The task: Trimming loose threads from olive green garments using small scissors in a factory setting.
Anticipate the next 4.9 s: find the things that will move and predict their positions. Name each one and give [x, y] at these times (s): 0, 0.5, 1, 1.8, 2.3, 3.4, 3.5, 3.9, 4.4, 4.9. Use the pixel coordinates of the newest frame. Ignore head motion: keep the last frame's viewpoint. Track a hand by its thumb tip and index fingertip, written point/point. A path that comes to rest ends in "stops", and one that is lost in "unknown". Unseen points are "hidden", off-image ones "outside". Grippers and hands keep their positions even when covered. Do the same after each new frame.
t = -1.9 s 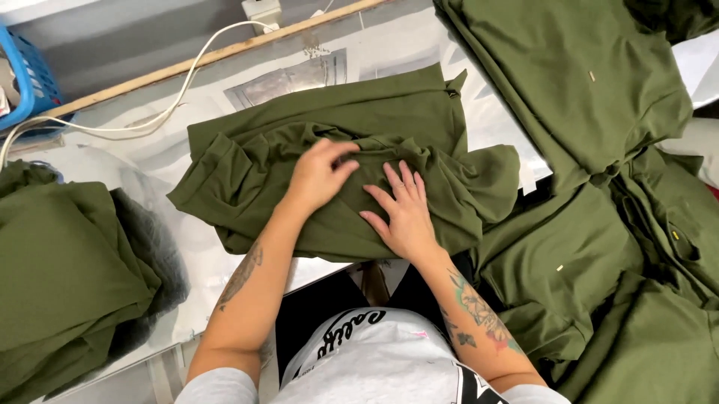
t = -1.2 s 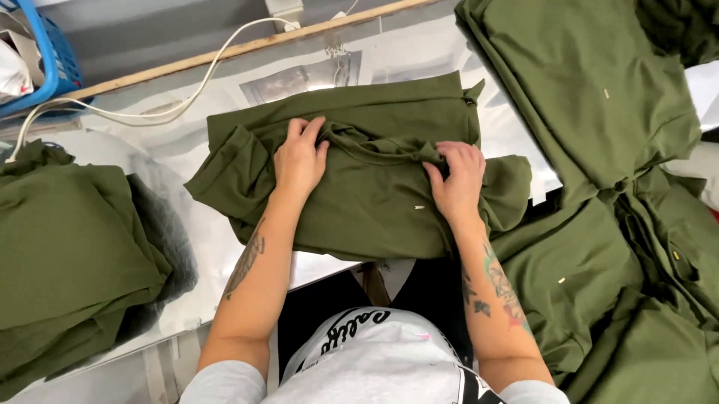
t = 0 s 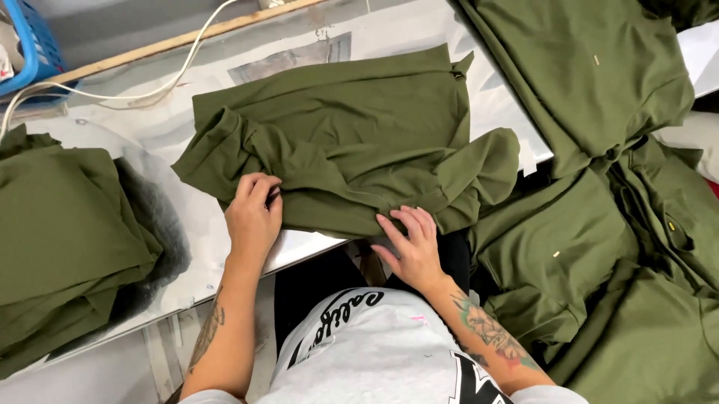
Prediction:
small black thread snips: [273, 193] [278, 200] [341, 191] [287, 220] [265, 186] [279, 188] stops
left hand: [274, 190]/[278, 186] [285, 199]/[288, 186] [342, 203]/[345, 172] [286, 212]/[292, 204] [268, 183]/[268, 178] [278, 198]/[277, 182] stops
right hand: [373, 242]/[381, 215] [372, 237]/[377, 212] [374, 240]/[376, 217] [384, 231]/[381, 221] [384, 230]/[382, 219] [311, 179]/[302, 194] [311, 179]/[300, 195] [308, 184]/[293, 207] [304, 188]/[288, 211] [306, 188]/[288, 211]

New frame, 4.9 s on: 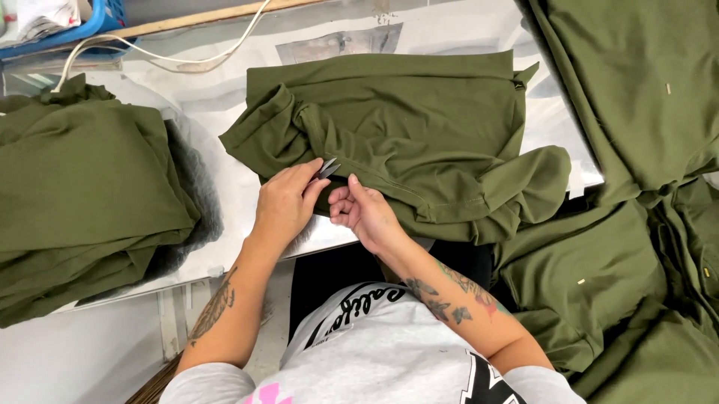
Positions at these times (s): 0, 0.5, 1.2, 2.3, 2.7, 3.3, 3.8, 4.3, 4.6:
small black thread snips: [327, 169] [318, 164] [320, 163] [315, 160] [322, 161] [319, 160] [320, 162] [306, 154] [321, 153]
left hand: [326, 179]/[322, 165] [316, 174]/[313, 161] [320, 171]/[317, 159] [316, 166]/[315, 156] [319, 169]/[319, 157] [318, 167]/[318, 156] [319, 167]/[320, 156] [315, 159]/[319, 151] [313, 162]/[329, 132]
right hand: [351, 175]/[330, 196] [353, 177]/[332, 196] [352, 176]/[330, 197] [352, 177]/[330, 198] [352, 177]/[330, 197] [352, 178]/[330, 199] [351, 178]/[330, 198] [371, 200]/[354, 185] [440, 228]/[448, 209]

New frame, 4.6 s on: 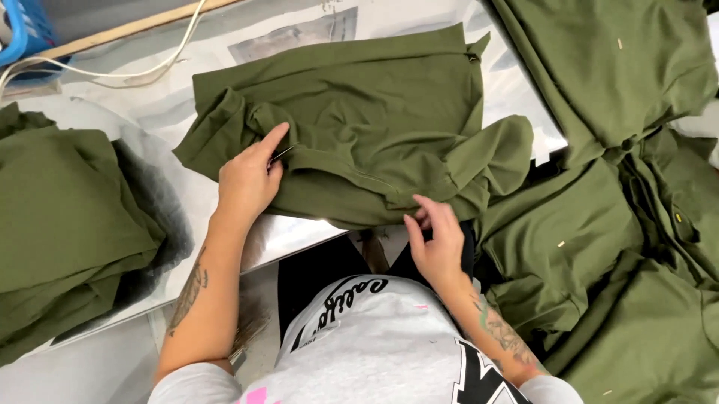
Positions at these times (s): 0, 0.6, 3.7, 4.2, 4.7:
olive green T-shirt: [353, 132] [385, 129] [715, 17] stops
left hand: [273, 165]/[284, 132] [340, 129]/[351, 98] unknown
right hand: [410, 214]/[414, 194] [429, 152]/[448, 131] [691, 51]/[687, 39] [694, 70]/[691, 65] outside

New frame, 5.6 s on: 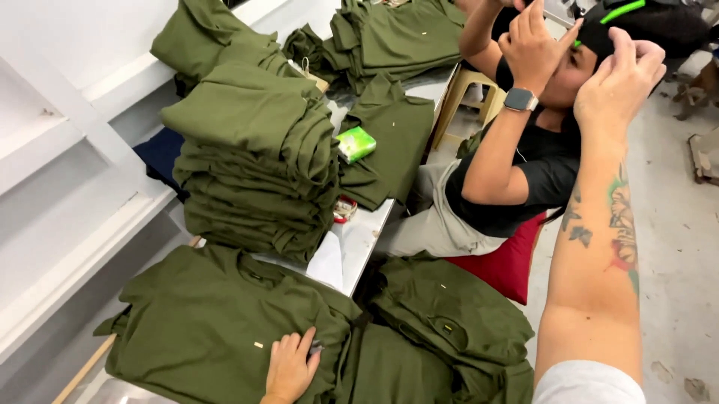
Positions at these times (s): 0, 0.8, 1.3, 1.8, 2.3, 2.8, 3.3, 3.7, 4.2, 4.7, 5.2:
small black thread snips: [313, 351] [313, 351] [312, 350] [312, 354] [311, 351] [263, 376] outside hidden hidden hidden hidden
left hand: [318, 350]/[313, 327] [317, 350]/[313, 327] [317, 352]/[313, 327] [317, 351]/[313, 329] [316, 354]/[312, 330] [314, 351]/[313, 326] outside/[207, 395] outside outside outside outside
right hand: [617, 60]/[612, 31] [594, 30]/[590, 17] [584, 34]/[590, 7] outside/[612, 3] [493, 126]/[485, 124] [280, 390]/[276, 383] outside outside outside outside outside

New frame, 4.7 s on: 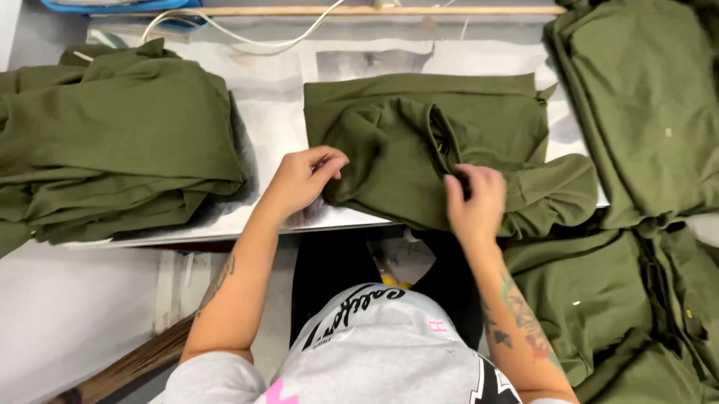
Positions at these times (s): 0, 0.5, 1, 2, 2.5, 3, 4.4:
olive green T-shirt: [440, 157] [449, 155] [453, 152] [484, 152] [481, 150] [480, 150] [453, 145]
left hand: [339, 162]/[345, 162] [339, 164]/[337, 164] [330, 108]/[317, 96] [375, 126]/[367, 142] [365, 135]/[364, 149] [353, 161]/[376, 139] [356, 125]/[360, 110]
right hand: [448, 177]/[457, 168] [351, 197]/[365, 167] [394, 146]/[393, 139] [399, 199]/[402, 203] [398, 188]/[401, 189] [393, 197]/[383, 202] [495, 95]/[511, 81]

